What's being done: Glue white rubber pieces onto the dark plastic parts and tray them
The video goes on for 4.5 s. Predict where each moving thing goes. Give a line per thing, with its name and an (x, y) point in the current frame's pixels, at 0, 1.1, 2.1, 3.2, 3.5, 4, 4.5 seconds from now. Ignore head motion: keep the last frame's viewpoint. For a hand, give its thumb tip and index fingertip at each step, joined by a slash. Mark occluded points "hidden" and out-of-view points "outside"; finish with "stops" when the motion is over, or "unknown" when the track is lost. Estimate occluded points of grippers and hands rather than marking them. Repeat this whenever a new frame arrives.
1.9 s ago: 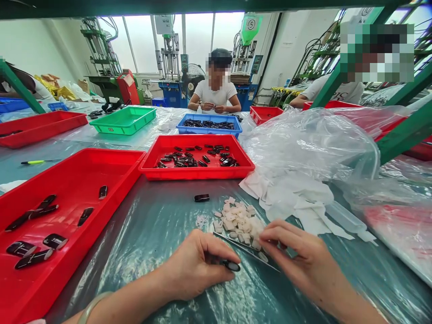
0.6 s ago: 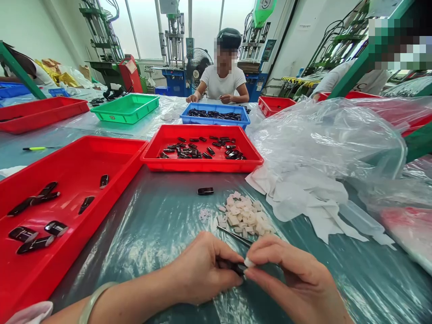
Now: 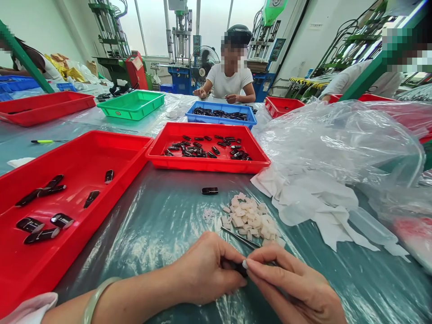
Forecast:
dark plastic part: (238, 267) (238, 268) (219, 264) (220, 265) stops
white rubber piece: (244, 264) (243, 264) (228, 263) stops
left hand: (241, 283)/(250, 291) (244, 284)/(250, 292) (215, 281)/(210, 282) (216, 278)/(211, 279) (216, 280)/(209, 281) (218, 280)/(216, 285) (216, 278)/(229, 287)
right hand: (255, 274)/(240, 265) (255, 275)/(238, 271) (212, 211)/(214, 216) (214, 207)/(216, 211) (208, 212)/(213, 218) (242, 251)/(236, 260) (241, 266)/(229, 275)

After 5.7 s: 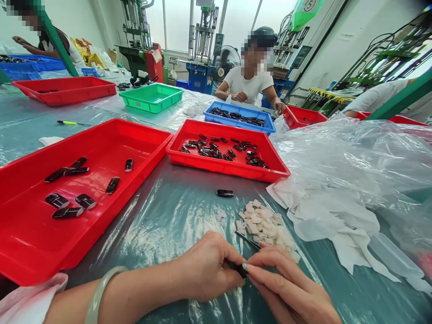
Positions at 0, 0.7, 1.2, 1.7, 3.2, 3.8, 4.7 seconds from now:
dark plastic part: (239, 269) (238, 269) (226, 254) hidden hidden hidden hidden
dark plastic part: (225, 193) (225, 193) (225, 193) (225, 193) (266, 260) (282, 291) (285, 304)
translucent glue bottle: (311, 224) (311, 224) (311, 224) (311, 224) (324, 228) (316, 265) (319, 282)
white rubber piece: (245, 266) (245, 267) (235, 252) hidden hidden hidden hidden
left hand: (235, 281)/(240, 292) (239, 284)/(252, 288) (222, 268)/(230, 267) (102, 185)/(108, 190) (284, 248)/(275, 264) (298, 318)/(301, 317) outside

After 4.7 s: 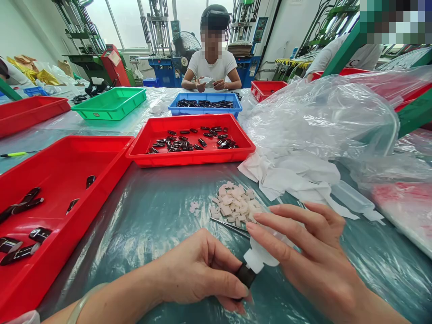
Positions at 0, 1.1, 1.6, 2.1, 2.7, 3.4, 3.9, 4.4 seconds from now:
dark plastic part: (246, 276) (246, 278) (246, 277) (248, 281) (248, 284) (245, 277) (239, 266) (233, 265)
translucent glue bottle: (266, 247) (267, 250) (270, 252) (267, 251) (266, 253) (270, 238) (283, 190) (279, 191)
left hand: (252, 295)/(259, 300) (254, 297)/(260, 305) (253, 299)/(260, 303) (255, 301)/(258, 308) (256, 305)/(260, 311) (253, 298)/(258, 298) (249, 271)/(256, 278) (244, 285)/(254, 267)
right hand: (275, 236)/(250, 230) (276, 247)/(251, 237) (281, 244)/(253, 238) (278, 246)/(251, 237) (274, 239)/(248, 236) (275, 221)/(256, 216) (265, 194)/(269, 187) unknown

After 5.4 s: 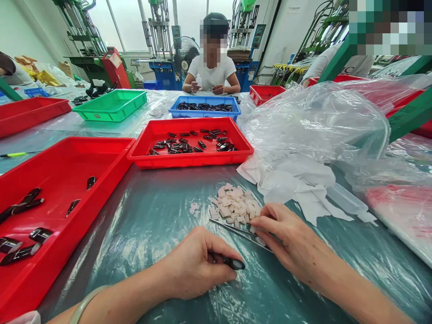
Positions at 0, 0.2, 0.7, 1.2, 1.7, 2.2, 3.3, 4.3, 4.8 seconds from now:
white rubber piece: hidden hidden hidden hidden (249, 239) (244, 245) (233, 251) (242, 267) (242, 266)
left hand: (235, 279)/(248, 274) (235, 278)/(245, 275) (233, 273)/(227, 275) (234, 272)/(236, 274) (232, 268)/(241, 268) (233, 269)/(247, 269) (233, 266)/(242, 273) (229, 278)/(237, 287) (230, 278)/(241, 282)
right hand: (260, 227)/(255, 235) (259, 227)/(257, 238) (261, 224)/(263, 237) (260, 227)/(251, 235) (253, 238)/(241, 233) (248, 248)/(238, 242) (239, 259)/(223, 254) (215, 216)/(213, 229) (200, 208)/(202, 218)

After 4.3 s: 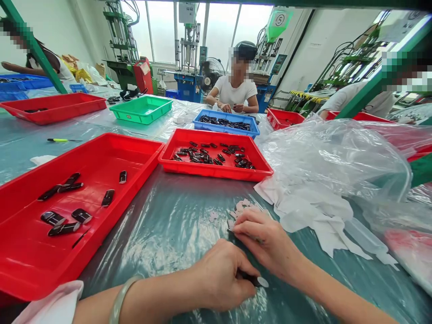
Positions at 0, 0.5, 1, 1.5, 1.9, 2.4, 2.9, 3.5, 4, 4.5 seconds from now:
white rubber piece: (263, 282) (264, 281) (260, 272) stops
left hand: (250, 290)/(257, 300) (251, 290)/(261, 296) (254, 291)/(260, 294) (254, 288)/(261, 294) (254, 289)/(264, 294) (255, 290)/(265, 295) (254, 290)/(264, 294) (253, 288)/(264, 295) (255, 287)/(255, 295) (257, 290)/(260, 297)
right hand: (240, 228)/(236, 240) (224, 218)/(225, 228) (266, 271)/(268, 279) (269, 278)/(257, 270) (269, 279)/(258, 273) (266, 278)/(258, 275) (268, 281)/(262, 281) (268, 282)/(255, 271) (271, 287)/(258, 273) (271, 286)/(257, 270)

